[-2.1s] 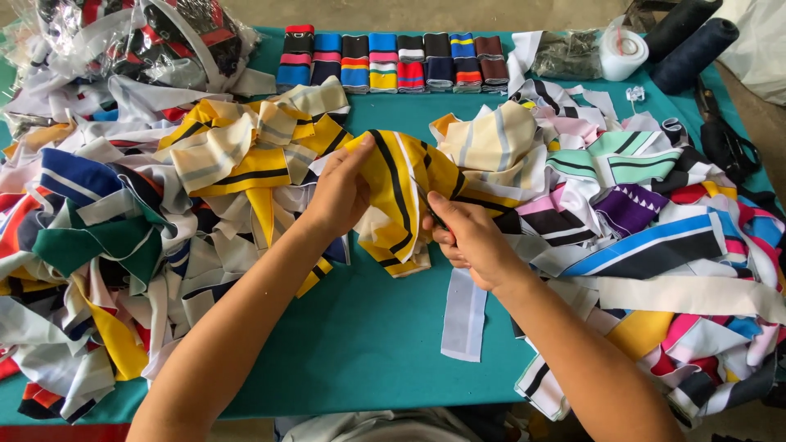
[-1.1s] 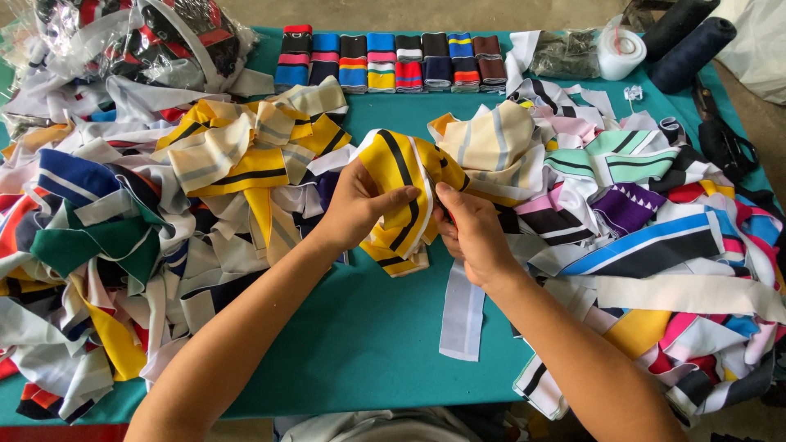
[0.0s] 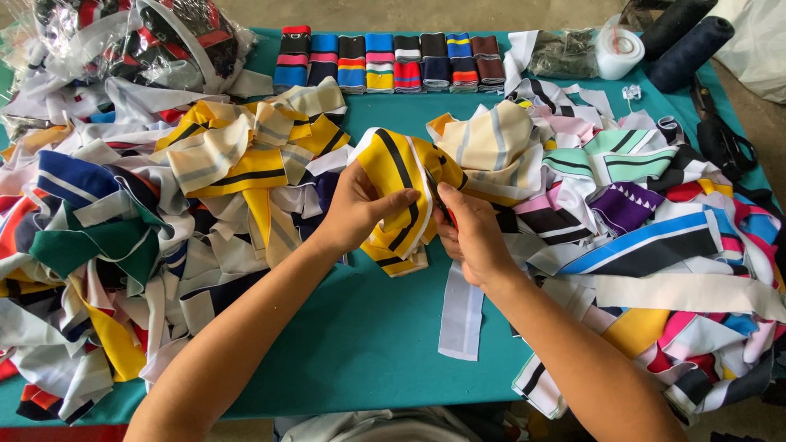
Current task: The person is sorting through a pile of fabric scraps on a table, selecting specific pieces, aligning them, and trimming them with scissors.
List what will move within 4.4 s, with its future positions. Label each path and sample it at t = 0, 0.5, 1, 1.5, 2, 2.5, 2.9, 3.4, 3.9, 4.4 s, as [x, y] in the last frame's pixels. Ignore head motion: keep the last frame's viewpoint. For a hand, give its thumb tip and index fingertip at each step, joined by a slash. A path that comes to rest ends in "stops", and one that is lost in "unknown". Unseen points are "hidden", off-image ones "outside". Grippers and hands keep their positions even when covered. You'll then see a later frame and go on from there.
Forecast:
yellow fabric with black stripes: [399, 196] [402, 201] [401, 202] [402, 202] [404, 201] [407, 201] [409, 202] [411, 202] stops
left hand: [422, 196]/[410, 161] [425, 202]/[411, 173] [423, 202]/[408, 175] [421, 202]/[406, 174] [428, 208]/[414, 177] [429, 222]/[418, 182] [429, 228]/[420, 185] [429, 234]/[422, 187] [429, 239]/[424, 190] [430, 242]/[427, 193]
right hand: [442, 183]/[434, 220] [437, 182]/[435, 218] [430, 180]/[440, 217] [433, 180]/[443, 218] [433, 178]/[446, 216] [435, 176]/[436, 216] [433, 168]/[425, 208] [436, 173]/[433, 211] [438, 168]/[432, 209] [445, 173]/[437, 212]

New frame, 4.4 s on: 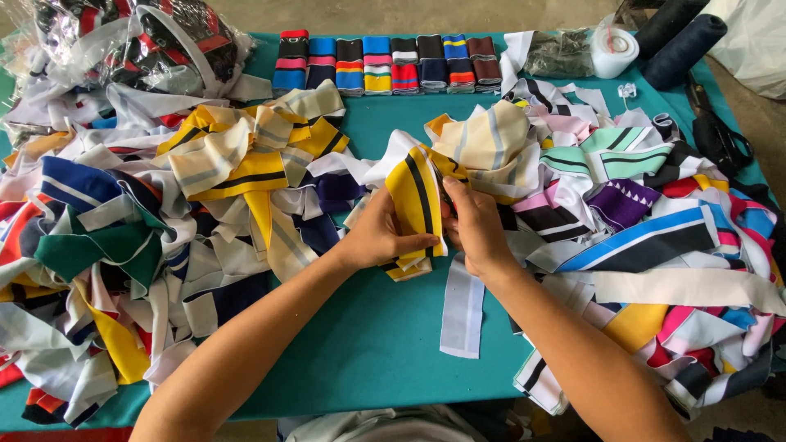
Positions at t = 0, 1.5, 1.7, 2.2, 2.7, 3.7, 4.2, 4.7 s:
left hand: [431, 241]/[427, 193] [407, 184]/[406, 197] [418, 190]/[412, 182] [410, 180]/[409, 186] [401, 175]/[408, 187] [422, 189]/[413, 180] [428, 195]/[416, 181] [431, 200]/[418, 182]
right hand: [445, 173]/[438, 212] [433, 186]/[436, 224] [433, 186]/[435, 222] [432, 184]/[432, 223] [432, 186]/[431, 223] [435, 181]/[433, 220] stops

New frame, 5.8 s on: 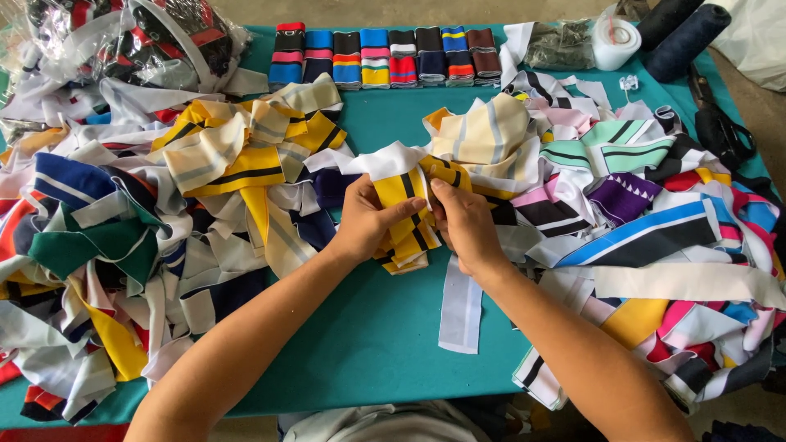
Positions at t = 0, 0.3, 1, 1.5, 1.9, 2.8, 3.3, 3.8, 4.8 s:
left hand: [427, 200]/[415, 177] [430, 205]/[419, 180] [430, 212]/[421, 183] [406, 176]/[402, 170] [396, 165]/[396, 160] [409, 175]/[416, 180] [409, 179]/[414, 177] [421, 195]/[418, 182] [425, 199]/[420, 194]
right hand: [433, 177]/[435, 215] [434, 176]/[435, 215] [438, 166]/[439, 208] [431, 179]/[433, 218] [435, 180]/[452, 228] [441, 179]/[456, 222] [442, 179]/[457, 222] [441, 183]/[459, 224] [441, 189]/[463, 229]

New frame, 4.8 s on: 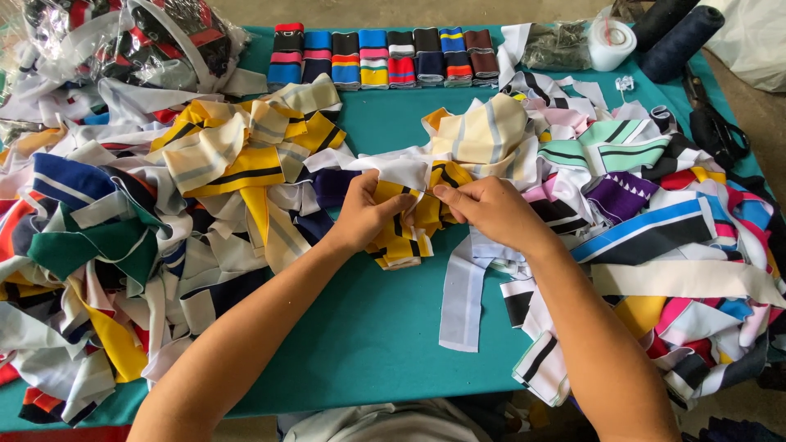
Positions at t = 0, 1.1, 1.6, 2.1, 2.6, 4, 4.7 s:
yellow fabric with black stripes: [409, 214] [409, 213] [410, 214] [410, 213] [403, 211] [385, 187] [432, 182]
red-handled thread snips: [435, 195] [434, 195] [436, 193] [433, 195] [438, 191] [447, 167] [518, 144]
left hand: [424, 197]/[419, 192] [419, 193]/[417, 184] [419, 192]/[416, 184] [422, 195]/[418, 189] [413, 177]/[406, 171] [363, 127]/[396, 102] [409, 187]/[444, 224]
right hand: [440, 186]/[462, 227] [439, 188]/[465, 229] [441, 187]/[466, 229] [439, 187]/[465, 230] [440, 182]/[455, 225] [432, 161]/[433, 175] [480, 146]/[477, 139]

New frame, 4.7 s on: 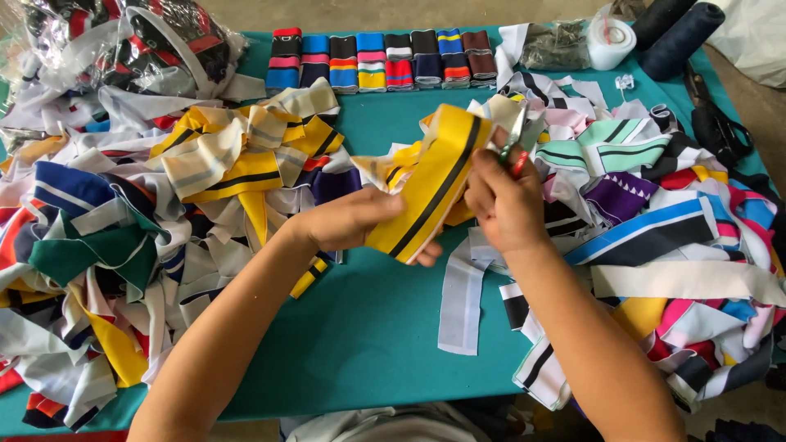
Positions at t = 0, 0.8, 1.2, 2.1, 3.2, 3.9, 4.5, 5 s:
yellow fabric with black stripes: [430, 184] [388, 193] [411, 186] [408, 188] [405, 177] stops
red-handled thread snips: [516, 145] [437, 177] [458, 178] [448, 176] [421, 198] stops
left hand: [406, 190]/[442, 227] [358, 131]/[394, 105] [347, 127]/[410, 154] [395, 155]/[410, 176] [401, 180]/[378, 160] [401, 176]/[377, 160] [402, 179]/[377, 161] [405, 184]/[379, 166]
right hand: [478, 148]/[475, 141] [429, 182]/[427, 199] [420, 186]/[450, 212] [415, 195]/[429, 201] [419, 184]/[416, 220] [418, 188]/[420, 221] stops

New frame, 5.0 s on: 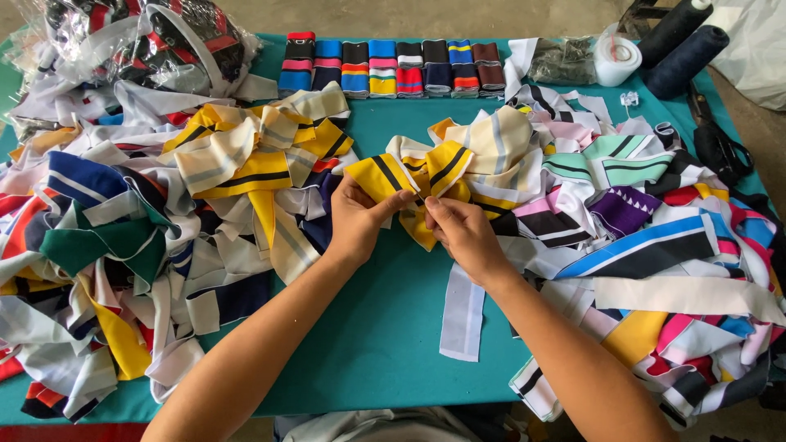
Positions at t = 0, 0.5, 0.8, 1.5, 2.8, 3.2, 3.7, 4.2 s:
left hand: [413, 190]/[388, 171] [415, 194]/[390, 176] [416, 194]/[389, 175] [416, 195]/[389, 176] [413, 194]/[386, 172] [425, 206]/[401, 180] stops

